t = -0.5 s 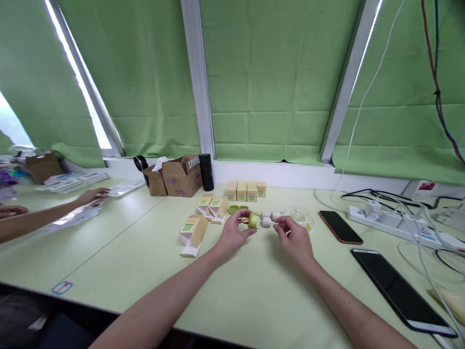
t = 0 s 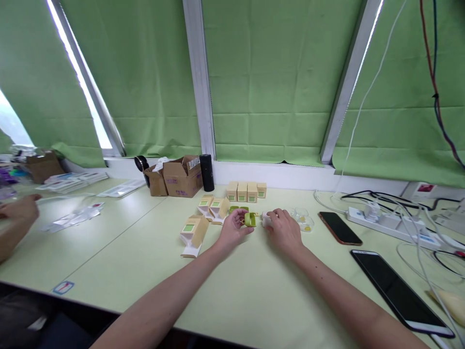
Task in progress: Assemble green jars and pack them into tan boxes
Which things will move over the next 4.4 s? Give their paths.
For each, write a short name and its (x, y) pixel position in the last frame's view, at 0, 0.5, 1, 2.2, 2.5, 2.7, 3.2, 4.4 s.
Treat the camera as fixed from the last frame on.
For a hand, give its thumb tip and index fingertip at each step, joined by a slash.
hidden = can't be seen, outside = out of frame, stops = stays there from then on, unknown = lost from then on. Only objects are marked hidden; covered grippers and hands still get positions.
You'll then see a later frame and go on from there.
green jar lid: (250, 220) (248, 219) (250, 218) (252, 222) (254, 223) (255, 225) (257, 228) (260, 226)
left hand: (256, 230)/(247, 213) (255, 229)/(246, 213) (256, 229)/(247, 212) (256, 231)/(253, 214) (255, 232)/(254, 216) (257, 235)/(256, 218) (260, 238)/(258, 221) (264, 234)/(263, 216)
right hand: (272, 226)/(268, 219) (268, 222)/(267, 218) (271, 222)/(268, 221) (269, 223)/(265, 217) (265, 224)/(264, 220) (263, 226)/(262, 223) (263, 226)/(261, 226) (265, 222)/(266, 226)

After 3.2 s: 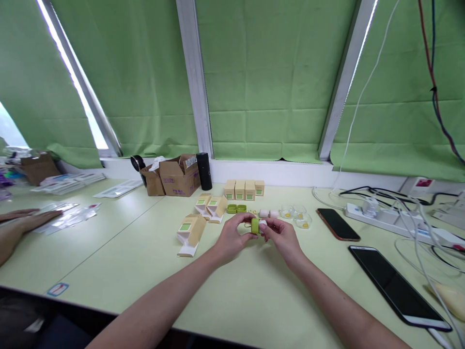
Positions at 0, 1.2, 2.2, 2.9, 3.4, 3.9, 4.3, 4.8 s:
left hand: (257, 236)/(255, 219) (261, 232)/(260, 214) (260, 225)/(262, 218) (259, 226)/(258, 217) (264, 228)/(262, 219) (263, 227)/(262, 220) (258, 221)/(259, 216) (257, 221)/(259, 217)
right hand: (259, 223)/(258, 224) (261, 220)/(263, 224) (260, 231)/(254, 220) (260, 230)/(254, 220) (263, 231)/(254, 220) (262, 230)/(254, 221) (260, 233)/(255, 215) (261, 230)/(258, 217)

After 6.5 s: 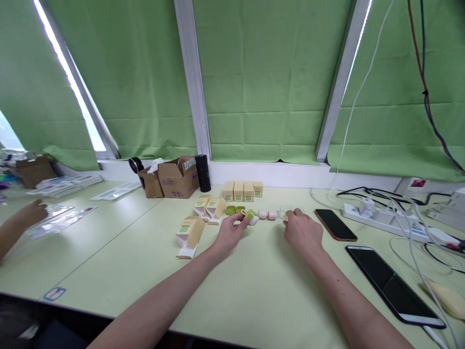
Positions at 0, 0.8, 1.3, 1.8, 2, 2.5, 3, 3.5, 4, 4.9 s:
green jar lid: (250, 216) (249, 214) (245, 212) (245, 213) (245, 213) (246, 215) (250, 218) (254, 220) (255, 223) (258, 223)
white jar insert: (254, 220) (253, 218) (249, 216) (250, 216) (250, 217) (250, 219) (254, 223) (257, 226) (259, 229) hidden
clear jar base: (285, 225) (271, 230) (275, 219) (270, 224) (266, 226) (258, 228) stops
left hand: (251, 217)/(252, 220) (249, 216)/(250, 217) (246, 213)/(248, 214) (245, 213)/(248, 214) (246, 214)/(248, 214) (247, 215)/(248, 217) (252, 218)/(252, 222) (255, 222)/(256, 222) (256, 225)/(259, 221) (257, 230)/(255, 218)
right hand: (290, 222)/(288, 221) (278, 237)/(271, 218) (280, 211)/(271, 213) (273, 219)/(268, 212) (264, 229)/(265, 213) (258, 227)/(260, 218) (260, 224)/(261, 219) (260, 226)/(261, 219) stops

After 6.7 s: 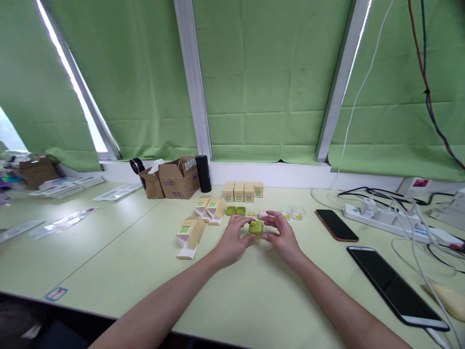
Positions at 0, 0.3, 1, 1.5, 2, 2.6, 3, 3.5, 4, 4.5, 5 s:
tan box with green label: (190, 234) (190, 234) (190, 234) (192, 236) (204, 209) (265, 207) (263, 213) (253, 219) (252, 220) (245, 204) (252, 209)
left hand: (255, 235)/(256, 221) (255, 239)/(256, 226) (237, 218)/(240, 209) (203, 225)/(196, 213) (212, 220)/(211, 205) (261, 229)/(266, 214) (252, 228)/(249, 203) (249, 230)/(249, 215) (252, 233)/(247, 219) (244, 218)/(235, 203) (247, 216)/(240, 209)
right hand: (263, 234)/(267, 214) (268, 229)/(271, 214) (271, 226)/(273, 214) (271, 221)/(273, 214) (269, 221)/(270, 214) (262, 222)/(264, 212) (264, 225)/(269, 209) (269, 236)/(263, 220) (270, 232)/(269, 217) (269, 230)/(269, 212) (267, 233)/(258, 217)

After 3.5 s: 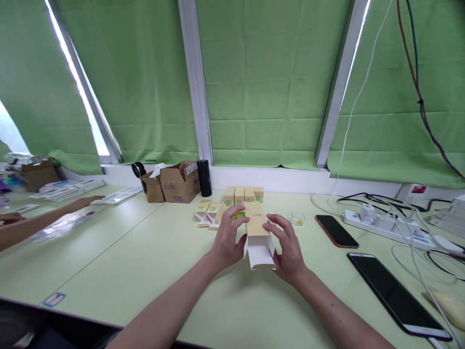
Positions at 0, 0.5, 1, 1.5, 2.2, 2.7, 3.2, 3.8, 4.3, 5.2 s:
tan box with green label: (255, 224) (254, 225) (247, 209) (254, 214) (258, 217) stops
left hand: (250, 235)/(250, 220) (253, 238)/(249, 224) (246, 223)/(236, 207) (248, 221)/(241, 214) (254, 235)/(251, 216) (255, 234)/(254, 218) (253, 229)/(252, 217) (253, 230)/(254, 219) (257, 234)/(257, 218) (254, 233)/(251, 216)
right hand: (270, 241)/(265, 225) (271, 237)/(270, 222) (270, 235)/(270, 217) (268, 238)/(259, 222) (267, 230)/(264, 216) (266, 231)/(263, 216) stops

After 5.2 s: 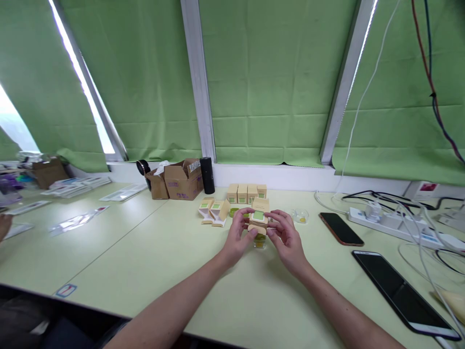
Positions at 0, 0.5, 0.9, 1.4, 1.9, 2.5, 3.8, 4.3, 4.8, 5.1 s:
green jar lid: (259, 238) (259, 238) (259, 238) (259, 238) (259, 238) (259, 238) (259, 238) (269, 229) stops
clear jar base: (259, 244) (259, 244) (259, 244) (259, 244) (259, 244) (259, 244) (259, 244) (268, 237) stops
tan box with green label: (259, 214) (258, 215) (258, 215) (259, 214) (259, 213) (259, 214) (242, 209) (249, 222) (254, 230) (254, 230)
left hand: (258, 229)/(254, 212) (257, 227)/(252, 214) (257, 227)/(252, 214) (260, 228)/(257, 214) (260, 227)/(257, 216) (258, 227)/(257, 217) (247, 215)/(238, 208) (250, 226)/(243, 213) (251, 228)/(245, 215) (251, 222)/(252, 218)
right hand: (269, 228)/(266, 216) (266, 233)/(264, 218) (264, 233)/(264, 218) (266, 230)/(265, 217) (267, 228)/(265, 219) (267, 228)/(265, 220) (264, 239)/(257, 223) (275, 236)/(269, 223) (278, 235)/(275, 225) (278, 235)/(275, 227)

